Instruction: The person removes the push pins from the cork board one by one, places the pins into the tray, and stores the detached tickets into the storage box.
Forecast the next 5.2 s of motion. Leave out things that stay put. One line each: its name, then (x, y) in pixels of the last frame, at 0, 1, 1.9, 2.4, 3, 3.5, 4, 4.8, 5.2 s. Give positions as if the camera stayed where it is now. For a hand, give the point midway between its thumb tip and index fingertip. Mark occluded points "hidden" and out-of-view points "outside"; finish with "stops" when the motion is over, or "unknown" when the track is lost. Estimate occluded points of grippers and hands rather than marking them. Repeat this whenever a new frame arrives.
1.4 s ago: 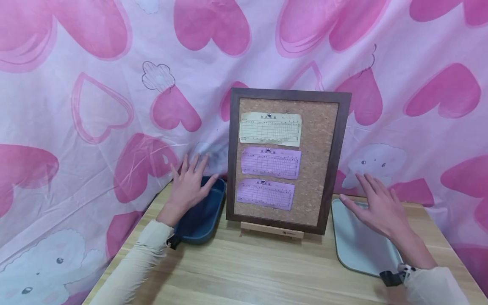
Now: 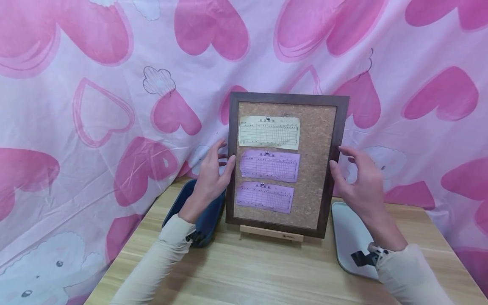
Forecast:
left hand: (230, 149) (239, 134) (241, 135) (240, 138) (239, 139) (240, 141) stops
right hand: (339, 156) (303, 147) (280, 136) (274, 126) (271, 122) stops

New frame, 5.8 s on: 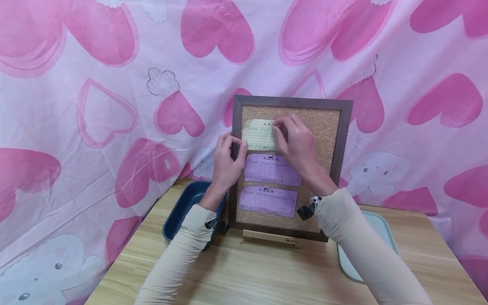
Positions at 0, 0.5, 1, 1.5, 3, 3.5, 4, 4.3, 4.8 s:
pale yellow paper ticket: (268, 135) (270, 136) (266, 134) (257, 133) (225, 158) (215, 170) (212, 179) (210, 182) (202, 187)
small metal push pin: (274, 124) (286, 127) (301, 135) (322, 147) hidden hidden hidden hidden hidden
left hand: (245, 145) (243, 145) (237, 144) (229, 143) (197, 165) (189, 173) (187, 176) stops
right hand: (276, 125) (289, 129) (305, 135) (326, 148) (368, 197) (371, 207) (370, 211) (370, 212) (368, 214)

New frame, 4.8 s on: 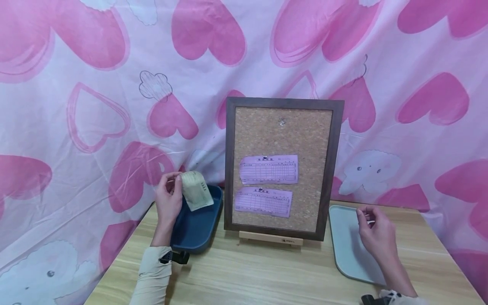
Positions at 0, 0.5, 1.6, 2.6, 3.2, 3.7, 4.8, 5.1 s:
pale yellow paper ticket: (197, 190) (188, 204) (196, 216) (189, 230) stops
left hand: (179, 176) (181, 178) (190, 190) (192, 189) (196, 186) (212, 179) (239, 168) (242, 168)
right hand: (362, 212) (359, 218) (356, 231) (355, 231) (353, 224) (347, 206) (292, 183) (284, 177)

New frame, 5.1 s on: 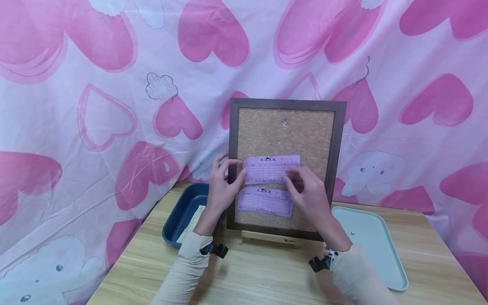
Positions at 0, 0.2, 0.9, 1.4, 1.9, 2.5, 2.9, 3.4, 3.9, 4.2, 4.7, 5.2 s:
purple paper ticket: (271, 169) (271, 169) (271, 169) (271, 169) (271, 169) (271, 169) (271, 169) (254, 170) (255, 170) (257, 169) (264, 167) (261, 166)
small metal push pin: (268, 158) (268, 158) (268, 158) (268, 158) (267, 158) (266, 157) (266, 158) (266, 160) (267, 161) (270, 162) (284, 165) (306, 171)
right hand: (286, 177) (283, 174) (273, 163) (270, 159) (269, 159) (268, 159) (268, 160) (269, 162) (269, 163) (272, 165) (287, 168) (310, 174)

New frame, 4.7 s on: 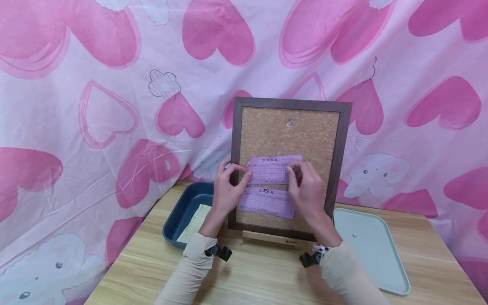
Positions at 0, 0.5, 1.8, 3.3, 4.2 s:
purple paper ticket: (274, 169) (269, 168) (226, 174) (206, 194) (199, 218)
small metal push pin: (287, 166) (310, 172) hidden hidden hidden
left hand: (250, 174) (243, 173) (203, 176) (190, 178) (200, 196)
right hand: (291, 169) (313, 175) (360, 204) (366, 223) (364, 234)

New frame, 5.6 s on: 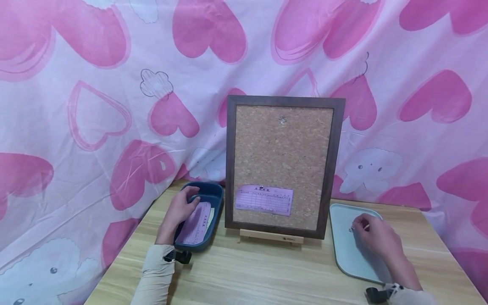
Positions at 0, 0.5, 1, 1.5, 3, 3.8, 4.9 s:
left hand: (198, 194) (205, 187) (220, 182) (233, 186) (243, 190) stops
right hand: (359, 228) (356, 214) (351, 205) (333, 204) (267, 194) (263, 190) (262, 191)

